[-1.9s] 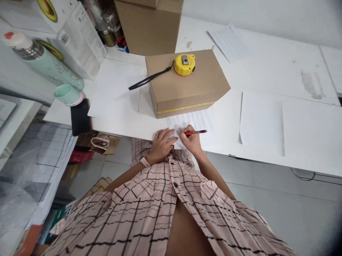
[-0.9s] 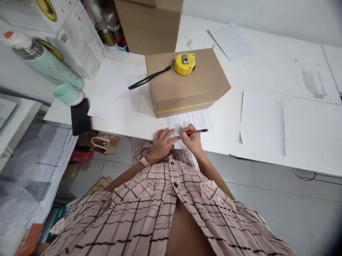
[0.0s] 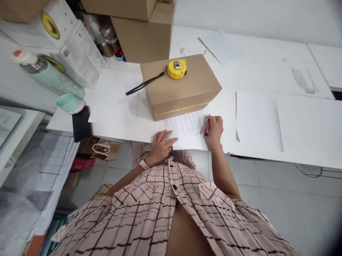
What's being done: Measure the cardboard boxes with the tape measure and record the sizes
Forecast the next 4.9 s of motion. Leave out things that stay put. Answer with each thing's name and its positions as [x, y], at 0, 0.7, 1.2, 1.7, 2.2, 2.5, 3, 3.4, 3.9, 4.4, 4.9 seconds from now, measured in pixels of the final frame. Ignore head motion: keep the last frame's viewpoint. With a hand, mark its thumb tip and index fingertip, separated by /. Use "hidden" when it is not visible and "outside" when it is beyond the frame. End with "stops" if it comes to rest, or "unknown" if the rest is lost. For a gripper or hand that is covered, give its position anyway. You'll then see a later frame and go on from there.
cardboard box with yellow tape: [180, 87] [180, 87] [180, 87] [180, 87] [180, 87] [180, 87] [180, 87] [180, 87] [180, 87] [179, 84] [184, 81]
yellow tape measure: [176, 69] [179, 68] [194, 101] [124, 84] [126, 87] [128, 88] [183, 149] [189, 120] [194, 118] [169, 127] [135, 98]
red and black pen: [207, 127] [200, 123] stops
left hand: [171, 145]/[177, 140] [181, 78]/[178, 56] [201, 105]/[194, 79] [130, 79]/[121, 68] [131, 82]/[124, 78] [134, 80]/[131, 81] [192, 147]/[188, 135] [201, 109]/[194, 112] [205, 107]/[196, 111] [175, 122]/[168, 113] [137, 90]/[135, 86]
right hand: [207, 125]/[205, 118] [210, 121]/[205, 116] [236, 95]/[210, 94] [231, 55]/[237, 55] [202, 66]/[205, 73] [204, 66]/[208, 75] [191, 54]/[192, 64] [173, 51]/[172, 58] [169, 52]/[172, 60] [199, 27]/[191, 44] [213, 56]/[210, 56]

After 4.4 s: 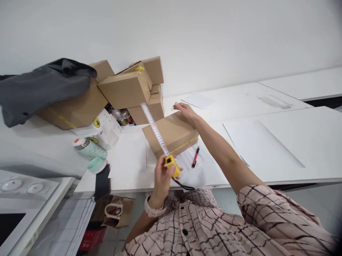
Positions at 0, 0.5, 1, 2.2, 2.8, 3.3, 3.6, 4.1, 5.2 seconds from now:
cardboard box with yellow tape: [170, 135] [173, 133] [167, 129] [166, 130] [173, 131] stops
yellow tape measure: [172, 166] [145, 150] [176, 163] [183, 169] [177, 194] [181, 193] [168, 159] [167, 130] [171, 126]
red and black pen: [196, 157] [196, 157] [196, 157] [196, 157] [196, 157] [195, 160] [194, 162] [196, 157] [207, 158]
left hand: [174, 160]/[170, 155] [146, 145]/[144, 141] [178, 159]/[176, 153] [186, 170]/[182, 163] [183, 202]/[180, 186] [186, 200]/[180, 180] [176, 165]/[166, 149] [181, 147]/[174, 130] [188, 183]/[188, 174]
right hand: [176, 103]/[175, 109] [188, 113]/[188, 112] [171, 106]/[173, 113] [165, 108]/[173, 113] [186, 134]/[181, 133] [195, 154]/[189, 155] [193, 157]/[194, 159] [197, 158]/[195, 157] [204, 157]/[206, 159]

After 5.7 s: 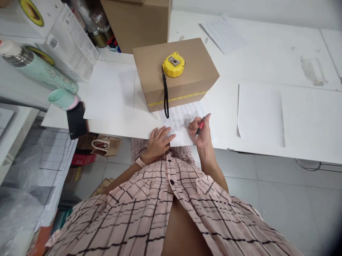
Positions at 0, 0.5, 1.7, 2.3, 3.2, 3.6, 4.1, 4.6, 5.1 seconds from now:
red and black pen: [200, 127] [203, 127] [192, 128] [192, 128] [192, 128] [192, 128] [192, 127] [193, 127] [227, 123]
right hand: [210, 111]/[198, 125] [209, 112]/[199, 125] [177, 127]/[183, 132] [179, 127]/[184, 132] [179, 128]/[185, 132] [180, 127]/[185, 132] [181, 127]/[186, 131] [181, 127]/[186, 131] [221, 118]/[220, 114]

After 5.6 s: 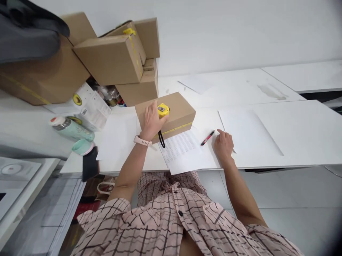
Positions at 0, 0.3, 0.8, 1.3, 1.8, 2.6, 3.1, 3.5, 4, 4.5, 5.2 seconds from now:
yellow tape measure: [162, 110] [181, 122] [145, 117] [128, 118] [142, 129] [178, 131] [143, 143] [136, 116] [175, 144] [180, 143] [163, 156]
left hand: [168, 115]/[160, 102] [180, 122]/[174, 110] [142, 117]/[137, 110] [124, 115]/[124, 114] [142, 131]/[141, 123] [181, 124]/[179, 126] [144, 143]/[139, 137] [139, 115]/[133, 112] [180, 147]/[176, 137] [186, 149]/[180, 138] [170, 162]/[164, 145]
right hand: [221, 137]/[217, 131] [204, 121]/[196, 123] [187, 90]/[191, 101] [182, 96]/[186, 102] [184, 85]/[189, 92] [156, 97]/[161, 99] [192, 96]/[187, 98] [184, 89]/[186, 99] [170, 78]/[177, 92] [165, 85]/[175, 92] [167, 88]/[176, 94]

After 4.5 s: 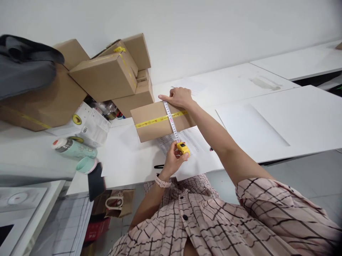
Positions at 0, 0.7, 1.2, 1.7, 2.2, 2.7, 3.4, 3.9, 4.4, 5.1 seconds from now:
cardboard box with yellow tape: [162, 119] [162, 123] [168, 132] stops
yellow tape measure: [183, 149] [167, 165] [176, 190] [157, 164] [160, 120] stops
red and black pen: [212, 149] [212, 149] [212, 149] [216, 142] [218, 141] [197, 158] stops
left hand: [189, 154]/[181, 143] [174, 171]/[166, 154] [179, 202]/[178, 177] [168, 171]/[156, 146] [171, 133]/[162, 119] [191, 183]/[189, 170] [196, 185]/[190, 167] stops
right hand: [159, 95]/[170, 99] [161, 97]/[171, 101] [201, 123]/[191, 124] [207, 146]/[205, 144] [217, 139]/[214, 138] [192, 153]/[188, 157] [183, 158]/[190, 161] stops

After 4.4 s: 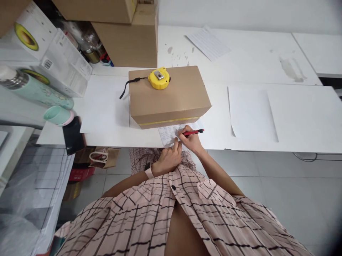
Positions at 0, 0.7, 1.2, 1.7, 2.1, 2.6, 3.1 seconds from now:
red and black pen: [192, 132] [192, 132] [193, 131] [193, 131] [193, 131] [202, 133] [205, 121]
left hand: [181, 155]/[180, 141] [180, 156]/[180, 142] [180, 156]/[180, 142] [180, 156]/[180, 142] [180, 156]/[180, 142] [179, 156]/[180, 142] [165, 95]/[158, 74]
right hand: [178, 132]/[184, 136] [179, 132]/[185, 135] [180, 131]/[185, 135] [180, 131]/[186, 135] [180, 131]/[185, 135] [188, 129]/[191, 133] [215, 120]/[212, 110]

